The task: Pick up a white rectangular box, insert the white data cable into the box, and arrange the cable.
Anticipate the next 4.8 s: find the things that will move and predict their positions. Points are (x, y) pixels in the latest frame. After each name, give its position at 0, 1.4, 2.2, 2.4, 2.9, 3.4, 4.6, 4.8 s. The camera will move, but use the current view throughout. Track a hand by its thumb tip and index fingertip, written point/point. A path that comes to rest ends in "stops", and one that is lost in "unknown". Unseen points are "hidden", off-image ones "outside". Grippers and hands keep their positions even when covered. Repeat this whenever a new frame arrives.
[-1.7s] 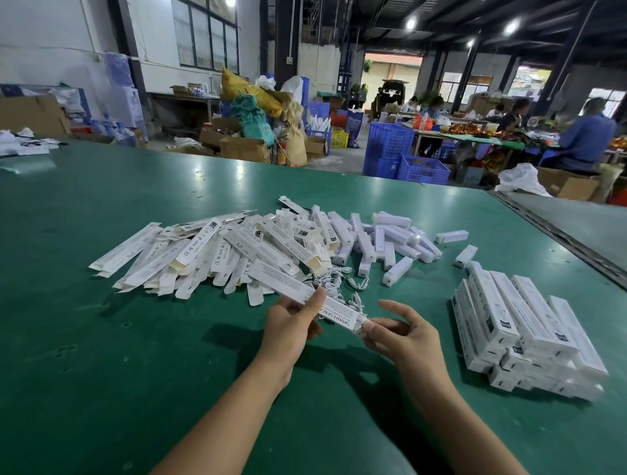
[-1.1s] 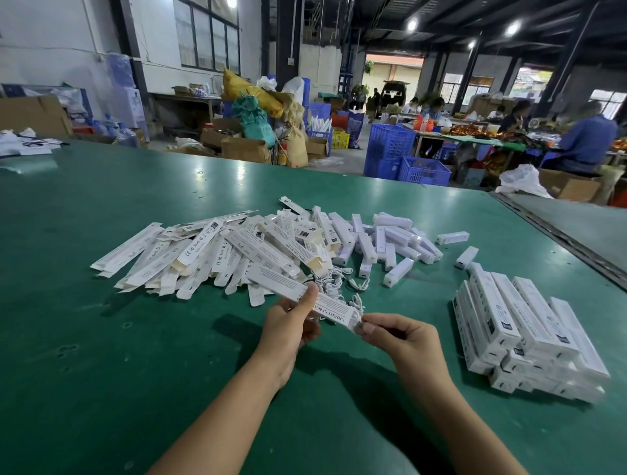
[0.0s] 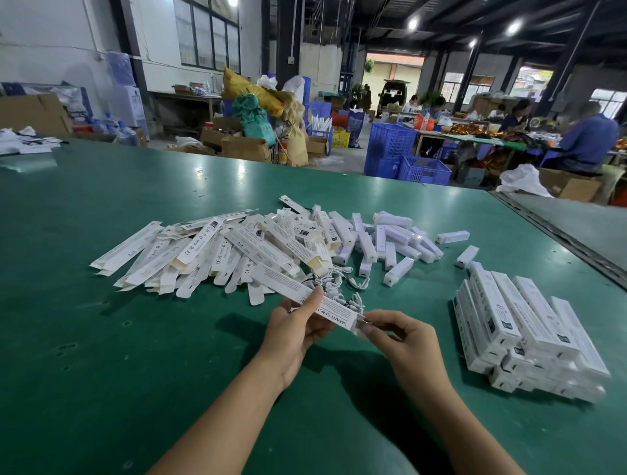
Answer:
white rectangular box: (304, 296) (345, 291) (331, 297) (345, 294) (319, 300) stops
left hand: (323, 291)/(324, 297) (365, 322)/(366, 290) (347, 330)/(363, 294) (326, 306)/(329, 271) (298, 283)/(271, 262) (298, 284)/(284, 274) (297, 285)/(288, 275) (296, 285)/(284, 272)
right hand: (362, 329)/(363, 321) (353, 332)/(357, 319) (353, 327)/(361, 329) (371, 314)/(376, 325) (351, 334)/(360, 310) (360, 332)/(370, 322) (354, 333)/(364, 326) (355, 334)/(365, 329)

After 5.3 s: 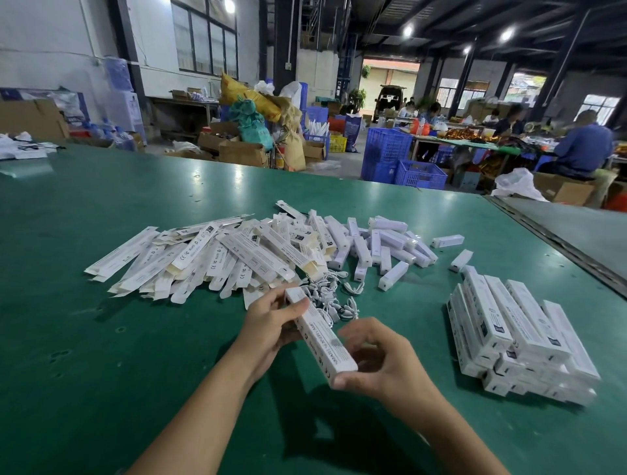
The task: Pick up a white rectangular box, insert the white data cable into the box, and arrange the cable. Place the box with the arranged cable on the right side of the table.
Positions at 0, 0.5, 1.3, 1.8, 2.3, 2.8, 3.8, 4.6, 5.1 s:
white rectangular box: (319, 334) (317, 300) (399, 299) (547, 282) (555, 316) (549, 322) (563, 329) stops
white rectangular box: (256, 255) (256, 255) (256, 255) (256, 255) (256, 255) (256, 255) (256, 255) (333, 264) (359, 291)
left hand: (309, 304)/(308, 291) (291, 288)/(270, 280) (373, 347)/(364, 323) (340, 332)/(345, 325) (337, 330)/(342, 325) (335, 329)/(340, 325) (304, 312)/(286, 291) (354, 325)/(340, 277) (356, 346)/(368, 336)
right hand: (329, 385)/(340, 345) (361, 324)/(353, 307) (399, 317)/(394, 291) (566, 290)/(561, 278) (580, 337)/(576, 351) (578, 316)/(555, 348) (311, 346)/(322, 310) (361, 306)/(341, 317) (366, 309)/(352, 320)

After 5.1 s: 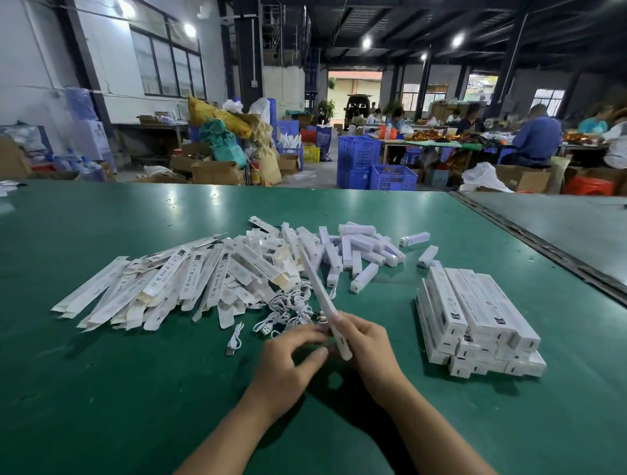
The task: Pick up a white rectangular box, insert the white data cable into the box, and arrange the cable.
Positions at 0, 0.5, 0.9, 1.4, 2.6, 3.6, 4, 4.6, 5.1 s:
white rectangular box: (322, 297) (273, 342) (276, 331) (285, 301) (289, 313) (297, 311) (255, 302) (233, 307) (222, 312)
small white lamp bar: (364, 277) (364, 277) (364, 277) (364, 277) (364, 277) (364, 277) (362, 277) (365, 294) (312, 321)
left hand: (325, 350)/(336, 338) (244, 304)/(268, 301) (247, 303)/(268, 294) (309, 338)/(283, 293) (301, 338)/(305, 321) (321, 363)/(308, 326) (232, 300)/(225, 289) (210, 297)/(219, 304) (204, 299)/(210, 307)
right hand: (331, 313)/(320, 325) (297, 360)/(287, 353) (298, 350)/(294, 336) (314, 350)/(315, 333) (308, 345)/(313, 323) (326, 324)/(325, 319) (343, 302)/(344, 283) (377, 307)/(380, 296) (333, 334)/(334, 312)

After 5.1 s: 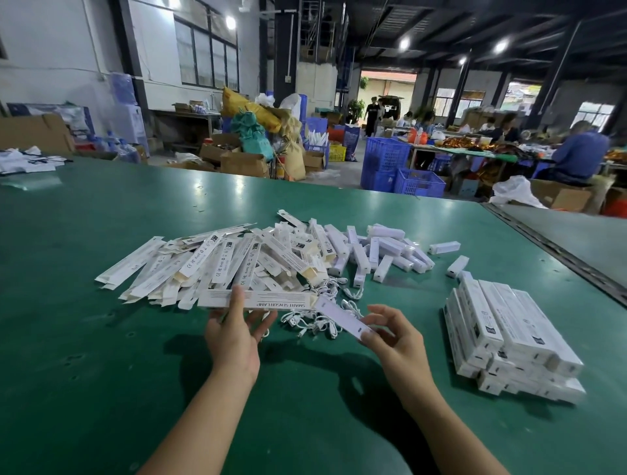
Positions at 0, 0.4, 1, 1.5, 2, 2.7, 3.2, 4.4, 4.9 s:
white rectangular box: (257, 300) (275, 304) (271, 301) (259, 303) (258, 304) (262, 305) (279, 306) (284, 307) (294, 314)
coiled white data cable: hidden hidden hidden (346, 328) (365, 349) (364, 351) (346, 322) (344, 322) hidden
left hand: (239, 285)/(243, 293) (262, 287)/(261, 288) (256, 288)/(254, 288) (242, 289)/(244, 298) (242, 290)/(243, 296) (246, 290)/(248, 301) (266, 290)/(262, 293) (271, 290)/(267, 297) (284, 296)/(283, 296)
right hand: (362, 334)/(366, 312) (359, 333)/(363, 306) (358, 312)/(353, 300) (353, 334)/(347, 324) (369, 344)/(357, 337) (357, 350)/(354, 341) (348, 333)/(350, 319) (351, 329)/(348, 317) (340, 343)/(341, 328)

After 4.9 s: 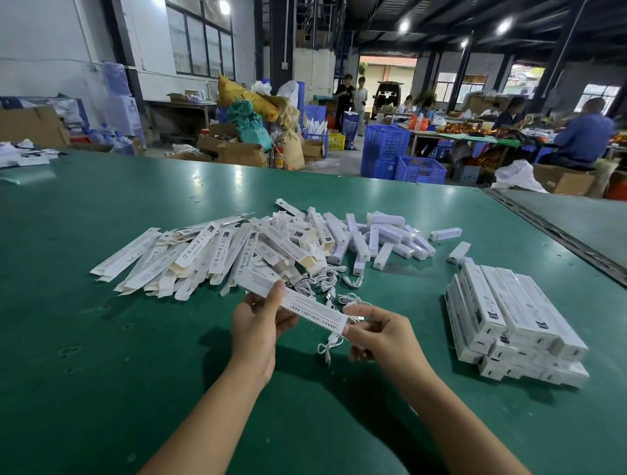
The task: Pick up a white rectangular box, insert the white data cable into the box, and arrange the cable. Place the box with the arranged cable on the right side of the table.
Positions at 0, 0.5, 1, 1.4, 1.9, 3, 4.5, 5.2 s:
white rectangular box: (292, 303) (315, 289) (312, 291) (312, 295) (320, 287) (320, 274) (490, 278) (493, 283)
left hand: (282, 285)/(281, 285) (338, 318)/(323, 272) (330, 313)/(317, 271) (317, 309)/(324, 287) (322, 304)/(334, 285) (331, 305)/(336, 281) (231, 299)/(212, 276) (224, 295)/(211, 287)
right hand: (339, 331)/(341, 316) (347, 323)/(354, 327) (354, 326)/(344, 317) (331, 343)/(324, 311) (337, 325)/(338, 317) (325, 326)/(335, 312) (489, 296)/(495, 290) (383, 308)/(385, 304)

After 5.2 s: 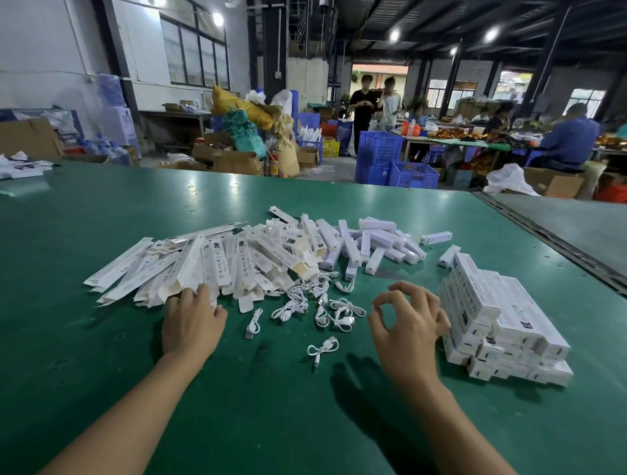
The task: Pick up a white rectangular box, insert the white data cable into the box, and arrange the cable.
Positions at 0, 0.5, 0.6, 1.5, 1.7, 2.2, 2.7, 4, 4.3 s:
white rectangular box: (188, 264) (260, 268) (291, 274) (299, 288) (285, 313) (301, 291) (296, 295) (305, 291) (310, 298)
left hand: (216, 303)/(204, 295) (276, 307)/(267, 287) (296, 302)/(292, 289) (274, 289)/(275, 288) (255, 287)/(273, 280) (283, 296)/(263, 285) (318, 319)/(294, 279) (321, 319)/(318, 295) (318, 317)/(321, 297)
right hand: (372, 313)/(373, 308) (348, 319)/(346, 316) (333, 318)/(333, 302) (333, 324)/(336, 311) (319, 340)/(319, 340) (328, 326)/(333, 315) (335, 336)/(325, 304) (331, 339)/(322, 324) (330, 327)/(328, 306)

